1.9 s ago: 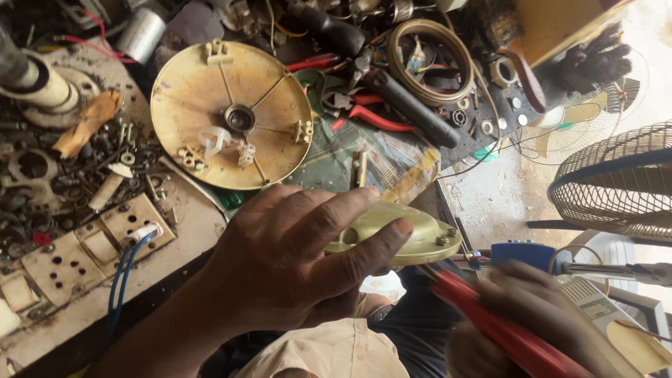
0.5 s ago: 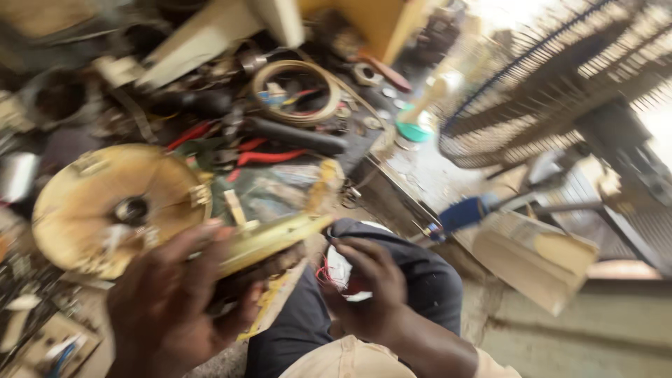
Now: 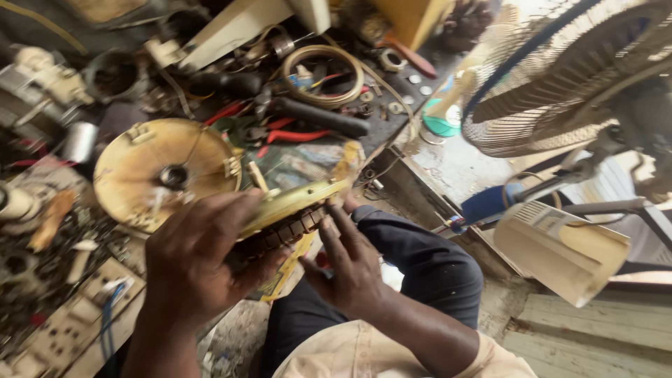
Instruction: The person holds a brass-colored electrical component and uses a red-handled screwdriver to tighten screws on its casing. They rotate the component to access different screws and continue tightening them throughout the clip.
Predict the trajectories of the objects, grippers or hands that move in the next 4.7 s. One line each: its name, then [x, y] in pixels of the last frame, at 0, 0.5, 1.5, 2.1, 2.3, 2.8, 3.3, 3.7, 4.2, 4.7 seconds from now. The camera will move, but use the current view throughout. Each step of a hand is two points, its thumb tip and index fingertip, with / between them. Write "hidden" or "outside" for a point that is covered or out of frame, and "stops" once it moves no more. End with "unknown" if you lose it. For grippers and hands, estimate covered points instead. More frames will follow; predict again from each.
brass-colored fan motor housing: [281, 215] [277, 221] [257, 217] [269, 220] [275, 211] [267, 214] [260, 220] stops
red-handled screwdriver: [328, 262] [332, 266] [341, 267] [338, 262] [348, 267] [350, 260] [484, 268] [413, 284] [367, 272] [344, 260]
left hand: [285, 250]/[253, 190] [269, 245]/[255, 198] [256, 252]/[237, 198] [249, 247]/[235, 200] [245, 230]/[234, 191] [244, 240]/[235, 196] [258, 252]/[240, 200] [257, 256]/[237, 202] stops
right hand: [300, 262]/[326, 219] [312, 272]/[330, 219] [319, 276]/[329, 228] [320, 277]/[329, 230] [326, 275]/[339, 230] [345, 268]/[339, 240] [418, 286]/[420, 261] [429, 306]/[429, 267] [371, 289]/[374, 247] [374, 288]/[369, 252]

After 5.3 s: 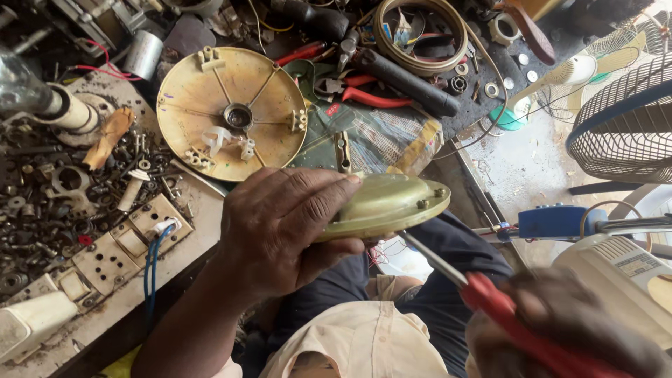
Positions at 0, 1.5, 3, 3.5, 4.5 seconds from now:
red-handled screwdriver: [491, 299] [443, 298] [526, 322] [473, 288] [428, 262]
left hand: [364, 247]/[352, 178] [349, 238]/[333, 178] [360, 252]/[342, 184] stops
right hand: [485, 300]/[460, 251] [401, 287]/[427, 276] [595, 334]/[571, 270] [449, 295]/[485, 262] [419, 279]/[428, 256]

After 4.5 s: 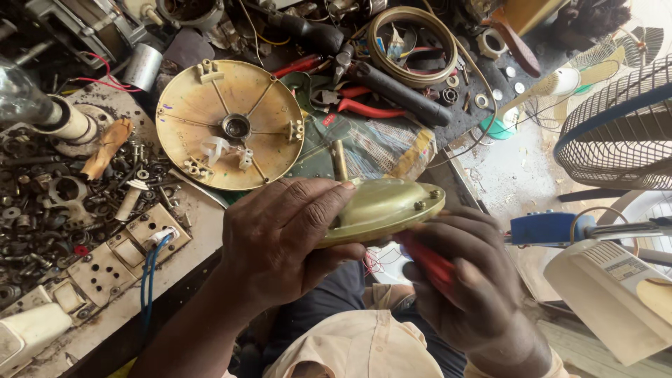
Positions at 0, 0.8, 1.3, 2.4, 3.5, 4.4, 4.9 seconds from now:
red-handled screwdriver: [430, 262] [439, 275] [491, 298] [504, 309] [401, 255] [401, 274] [393, 276]
right hand: [421, 278]/[431, 256] [438, 304]/[457, 267] [445, 301]/[485, 289] [478, 295]/[492, 288] [371, 258]/[407, 214] [382, 279]/[395, 244] [374, 283]/[385, 248]

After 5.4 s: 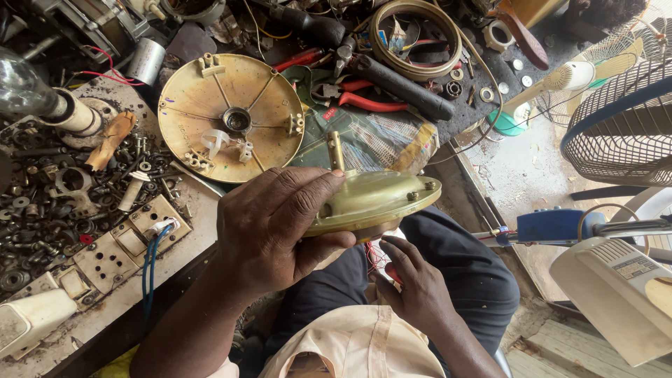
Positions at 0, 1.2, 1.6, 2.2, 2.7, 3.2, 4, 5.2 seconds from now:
brass-colored fan motor housing: [362, 203] [356, 200] [357, 201] [359, 200] [358, 198] [357, 198] [361, 197] [371, 234]
red-handled screwdriver: [393, 271] [389, 271] [385, 270] [387, 271] [388, 270] [387, 269] [387, 269] outside
left hand: [357, 242]/[337, 172] [356, 241]/[334, 172] [358, 246]/[336, 175] [357, 244]/[336, 172] [358, 244]/[335, 172] [356, 245]/[334, 172] [359, 246]/[336, 173] [364, 282]/[358, 209]
right hand: [377, 278]/[384, 242] [375, 281]/[380, 241] [372, 280]/[376, 243] [373, 280]/[377, 243] [372, 280]/[378, 243] [373, 280]/[377, 243] [372, 280]/[378, 244] outside

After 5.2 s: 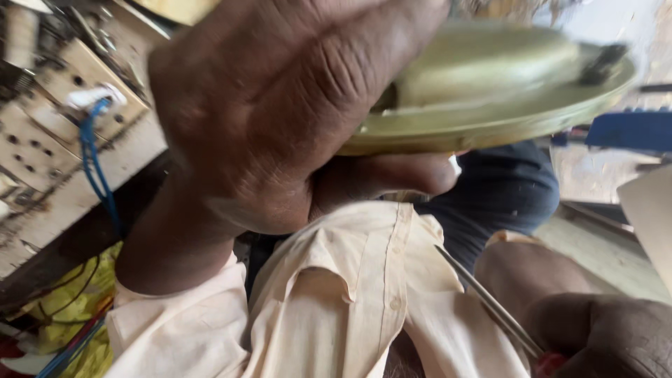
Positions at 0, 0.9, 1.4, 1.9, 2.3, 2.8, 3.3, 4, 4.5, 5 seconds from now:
brass-colored fan motor housing: [446, 89] [441, 88] [431, 94] [403, 97] [401, 102] [464, 100] [441, 62] [441, 62] [446, 58] [440, 58]
red-handled screwdriver: [544, 362] [573, 344] [588, 339] [605, 334] [590, 316] [520, 234] [467, 207] [437, 172] stops
left hand: [405, 190]/[435, 13] [394, 196]/[377, 73] [379, 157]/[351, 12] [346, 185]/[319, 50] [329, 191]/[301, 56] [377, 220]/[382, 45] [389, 173]/outside [404, 178]/outside [411, 176]/outside [404, 175]/outside
right hand: outside outside/[658, 373] unknown

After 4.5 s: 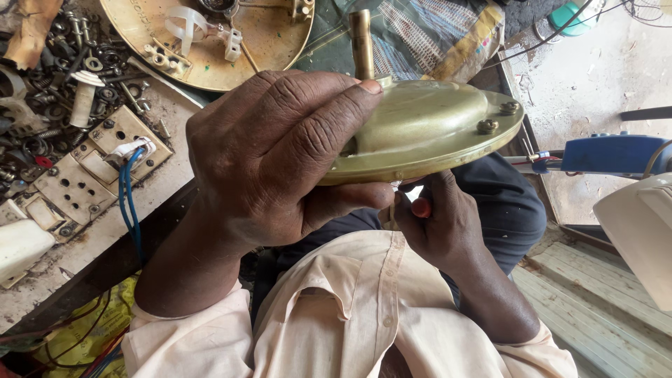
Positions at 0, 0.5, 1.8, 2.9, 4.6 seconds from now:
brass-colored fan motor housing: [401, 128] [398, 128] [395, 126] [410, 149] [414, 179]
red-handled screwdriver: [421, 207] [424, 208] [420, 207] [452, 273] outside
left hand: [386, 209]/[365, 94] [382, 209]/[368, 91] [381, 208]/[367, 94] [383, 167]/[359, 83] [405, 186]/[381, 135]
right hand: [400, 201]/[415, 165] [400, 201]/[414, 167] [398, 204]/[409, 165] [433, 269]/[445, 231] [449, 367]/[471, 334]

